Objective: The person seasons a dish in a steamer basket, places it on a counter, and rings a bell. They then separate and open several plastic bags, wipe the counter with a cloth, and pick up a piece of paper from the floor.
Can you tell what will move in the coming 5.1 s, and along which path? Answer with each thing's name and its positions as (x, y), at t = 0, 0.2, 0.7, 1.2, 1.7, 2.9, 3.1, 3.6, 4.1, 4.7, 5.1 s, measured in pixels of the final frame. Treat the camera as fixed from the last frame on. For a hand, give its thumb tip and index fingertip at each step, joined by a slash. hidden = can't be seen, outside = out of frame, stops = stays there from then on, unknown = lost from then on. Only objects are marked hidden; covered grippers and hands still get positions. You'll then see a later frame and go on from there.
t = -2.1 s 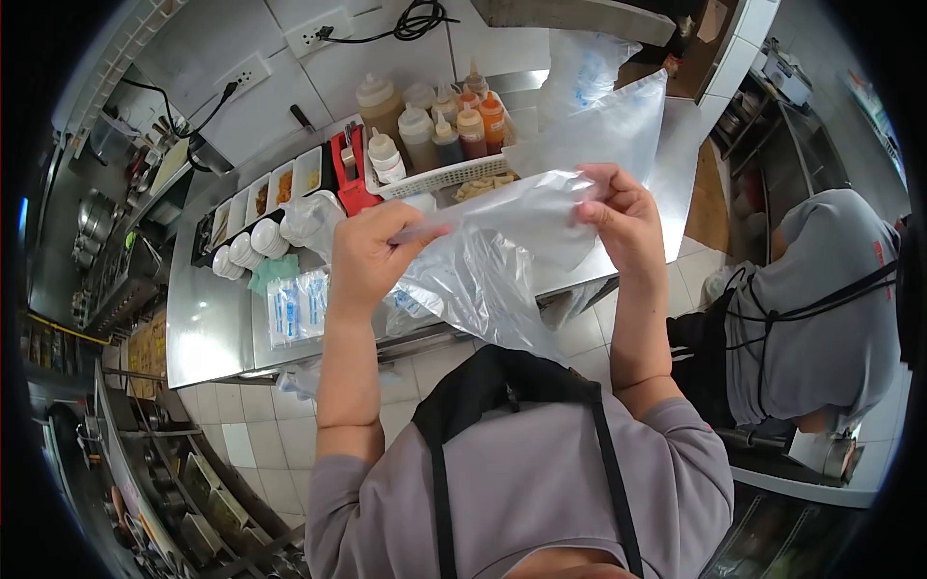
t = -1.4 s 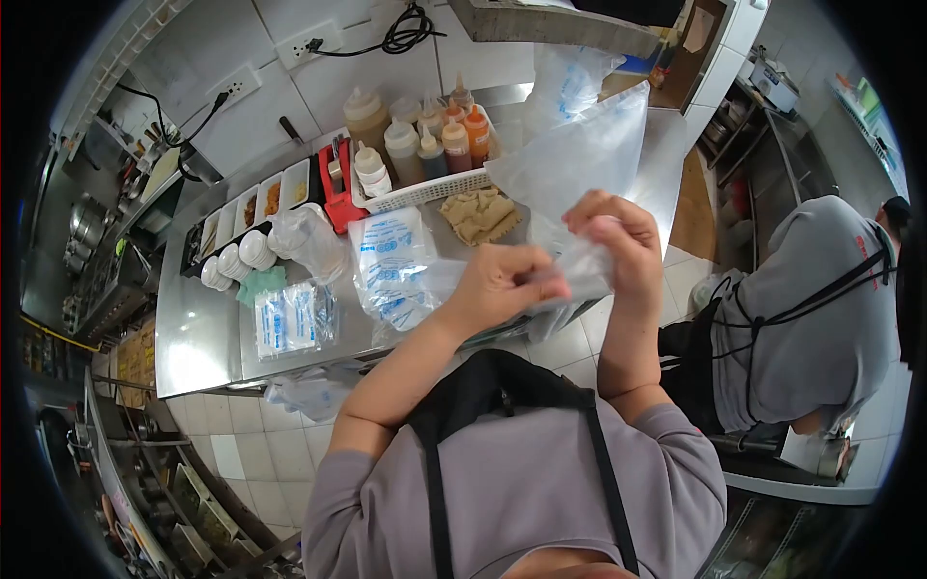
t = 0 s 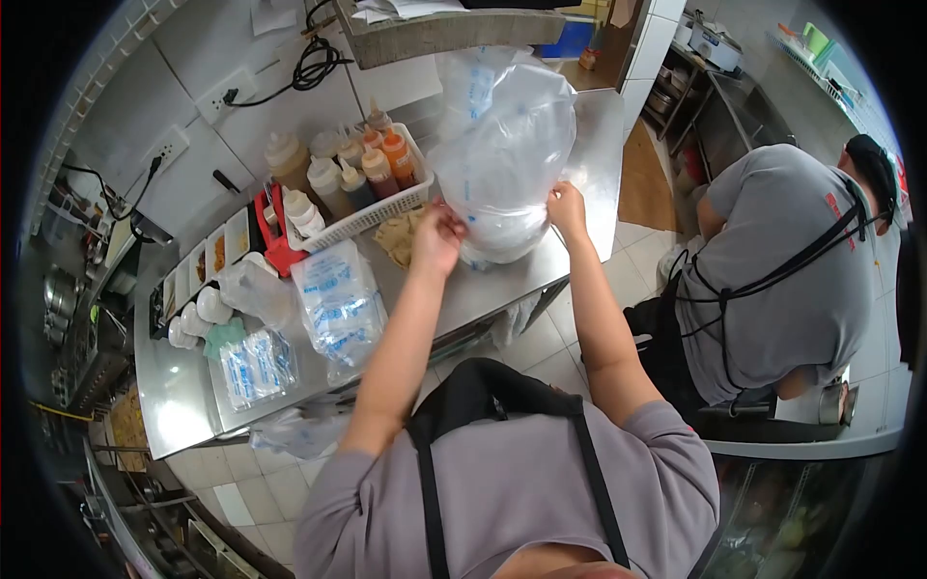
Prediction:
clear plastic bag: (507, 159) (474, 166) (487, 167) (484, 170) (490, 176) (511, 166) stops
clear plastic bag: hidden hidden hidden hidden hidden hidden hidden hidden hidden (333, 294) (365, 310)
left hand: (451, 207)/(452, 199) (459, 233)/(460, 226) (449, 230)/(447, 236) (455, 230)/(448, 240) (464, 226)/(449, 211) (380, 355)/(361, 339) (359, 344)/(346, 336) (361, 354)/(351, 342) (365, 355)/(355, 348) (338, 324)/(316, 304) (353, 261)/(366, 271)
right hand: (551, 189)/(548, 183) (550, 167)/(549, 138) (528, 176)/(541, 152) (507, 180)/(533, 120) (509, 200)/(531, 133) (349, 329)/(350, 325) (341, 322)/(340, 321) (382, 254)/(377, 255) (344, 344)/(340, 339) (395, 221)/(375, 229) (400, 263)/(410, 190)

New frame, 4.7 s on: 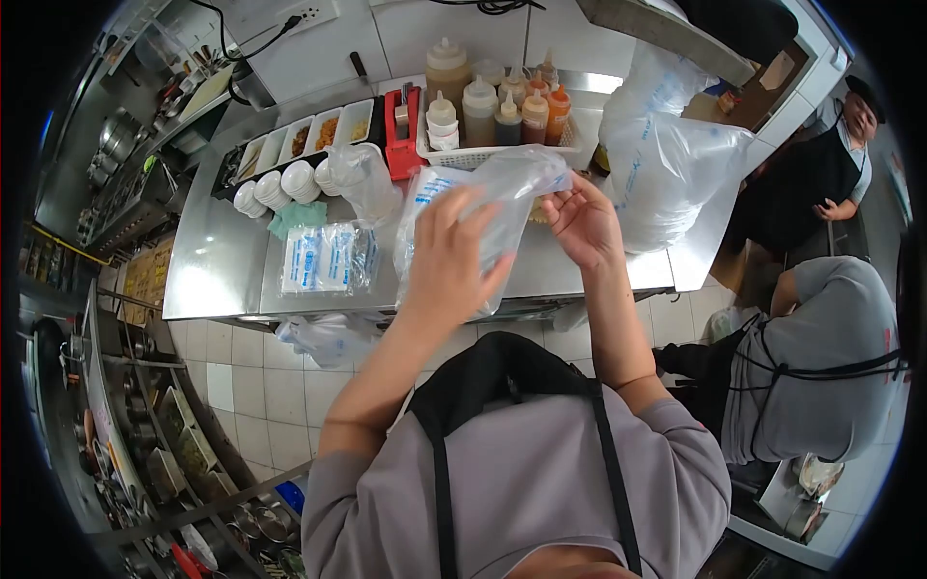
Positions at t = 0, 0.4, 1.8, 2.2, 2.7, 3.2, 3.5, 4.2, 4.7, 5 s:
clear plastic bag: (500, 210) (534, 239) (694, 245) (660, 158) (645, 155) (635, 153) (633, 174) (642, 178) (642, 189) (642, 189)
wide wrapped stack of white containers: (656, 203) (656, 203) (656, 203) (656, 203) (656, 203) (656, 203) (656, 203) (629, 215) stops
left hand: (502, 242)/(493, 212) (554, 187)/(551, 203) (637, 124)/(628, 149) (619, 147)/(621, 148) (588, 170)/(592, 169) (591, 188)/(584, 194) (583, 202)/(577, 189) (599, 254)/(588, 219) (456, 319)/(440, 305) (443, 315)/(429, 297)
right hand: (582, 170)/(559, 169) (609, 210)/(651, 153) (806, 193)/(803, 160) (703, 182)/(698, 170) (693, 207)/(691, 190) (665, 195)/(688, 163) (661, 197)/(685, 171) (679, 225)/(695, 213) (440, 280)/(435, 277) (450, 269)/(451, 264)

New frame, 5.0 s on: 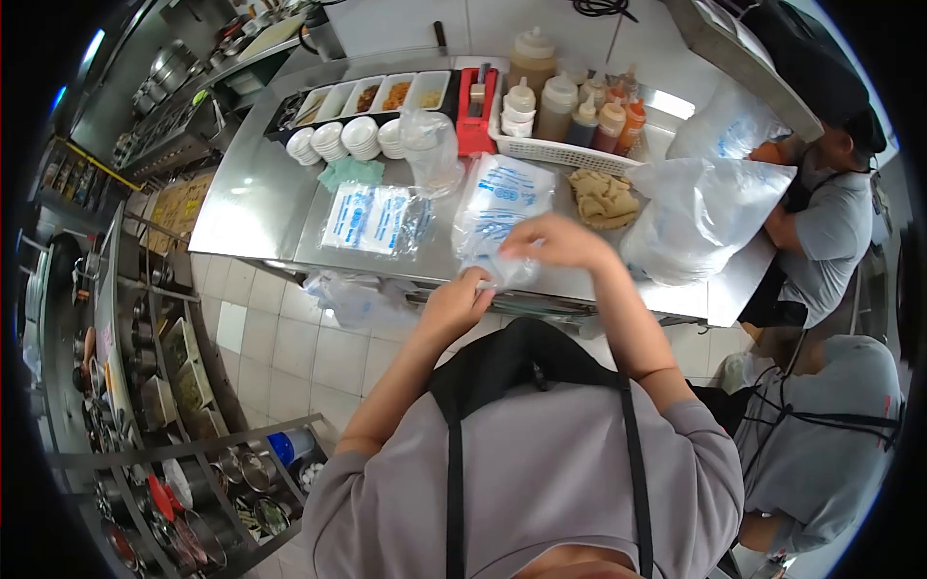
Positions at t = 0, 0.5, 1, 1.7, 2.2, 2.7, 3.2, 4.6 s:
large blue-printed pack of plastic bags: (501, 214) (491, 215) (497, 211) (526, 246) (527, 380) (493, 410) (467, 351) (512, 377)
small blue-printed pack of plastic bags: (377, 220) (402, 213) (572, 283) (571, 290) (542, 404) (488, 423) (451, 370) (500, 384)
left hand: (489, 298)/(478, 277) (412, 254)/(408, 244) (483, 271)/(492, 251) (526, 311)/(529, 301) (543, 491)/(547, 486) (472, 413)/(469, 412) (447, 363)/(445, 361) (515, 315)/(524, 308)
right hand: (513, 253)/(512, 248) (527, 251)/(499, 236) (620, 301)/(617, 289) (606, 347)/(612, 334) (531, 420)/(539, 407) (569, 360)/(559, 358) (545, 314)/(536, 302) (519, 383)/(523, 379)

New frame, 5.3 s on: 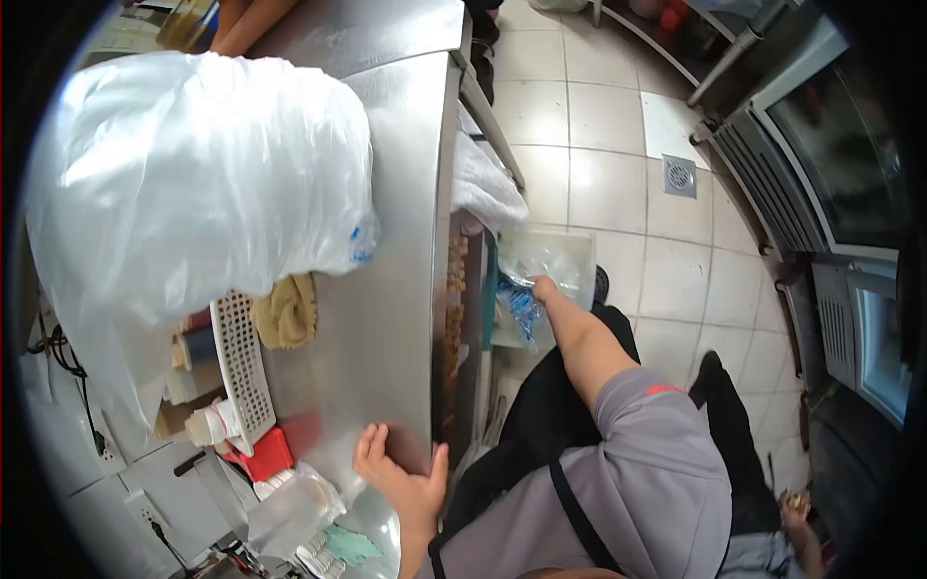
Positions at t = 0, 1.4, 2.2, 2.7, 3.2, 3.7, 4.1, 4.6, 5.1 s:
clear plastic bag: (196, 181) (196, 181) (216, 190) (273, 330) (258, 318) (228, 247) (184, 127) (163, 132) (133, 214)
wide wrapped stack of white containers: (261, 174) (261, 174) (283, 194) (332, 297) (319, 285) (286, 212) (227, 116) (195, 121) (157, 210)
tall blue-printed sleeve of cups: hidden hidden (60, 197) (60, 197) (111, 181) (138, 63) outside (198, 30) (162, 124)
left hand: (438, 445)/(380, 425) (434, 451)/(382, 432) (151, 385)/(138, 349) (298, 415)/(247, 411) (279, 405)/(241, 400) (239, 302)/(208, 323) (187, 129)/(155, 202) (166, 144)/(154, 191) (266, 203)/(260, 192)
right hand: (533, 282)/(527, 272) (548, 312)/(546, 319) (108, 158)/(143, 124) (88, 175)/(98, 89) (103, 199)/(100, 165) (133, 81)/(133, 63) outside (217, 60)/(213, 51) (149, 165)/(148, 142)

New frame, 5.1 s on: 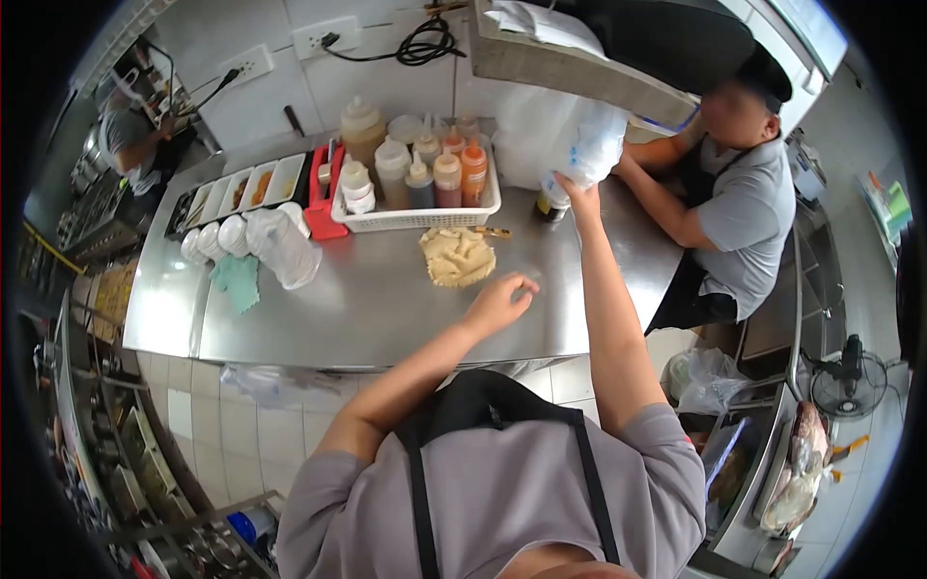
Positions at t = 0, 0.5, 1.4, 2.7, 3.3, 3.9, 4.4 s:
tall blue-printed sleeve of cups: (582, 159) (562, 142) (569, 164) stops
wooden clothespin: (495, 233) (495, 233) (474, 332) (454, 383) hidden hidden hidden
left hand: (528, 293)/(533, 286) (353, 334)/(356, 330) (393, 424)/(398, 421) (317, 478)/(319, 481) (315, 443)/(314, 443) (338, 426)/(338, 427) (331, 371)/(331, 365)
right hand: (558, 172)/(573, 156) (526, 161)/(562, 149) (478, 341)/(482, 325) (457, 381)/(453, 386) (461, 369)/(461, 369) (495, 328)/(495, 326) (490, 325)/(497, 324)

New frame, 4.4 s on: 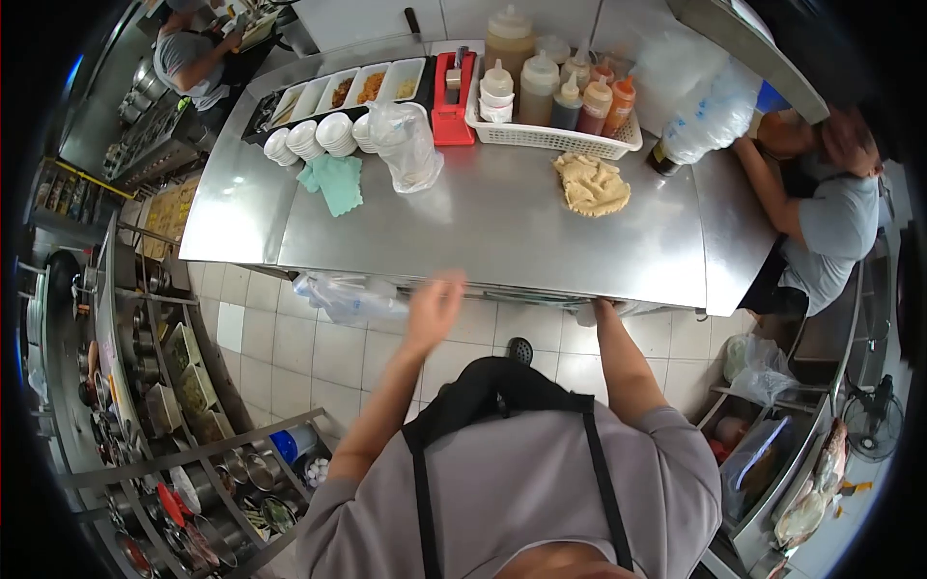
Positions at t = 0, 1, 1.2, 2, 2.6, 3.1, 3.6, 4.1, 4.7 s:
short clear sleeve of plastic lids: (406, 148) (489, 193) (536, 200) (661, 176) stops
tan cloth: (592, 184) (592, 184) (592, 184) (530, 171) (461, 203) (433, 177) (287, 237) (301, 211) (320, 180)
green cloth: (332, 182) (332, 182) (332, 182) (332, 182) (332, 182) (293, 200) (209, 274) (275, 216) (403, 188)
left hand: (459, 284)/(458, 277) (496, 228)/(485, 201) (524, 245)/(522, 204) (540, 188)/(542, 162) (398, 197)/(402, 177) (258, 208)/(263, 204) (177, 254)/(189, 251) (194, 201)/(204, 198) (328, 170)/(354, 178)
right hand: (595, 263)/(600, 263) (659, 144)/(689, 140) (512, 233)/(561, 172) (653, 173)/(682, 167) (456, 202)/(448, 195) (392, 176)/(391, 154) (278, 233)/(266, 232) (296, 211)/(302, 199) (425, 177)/(431, 159)

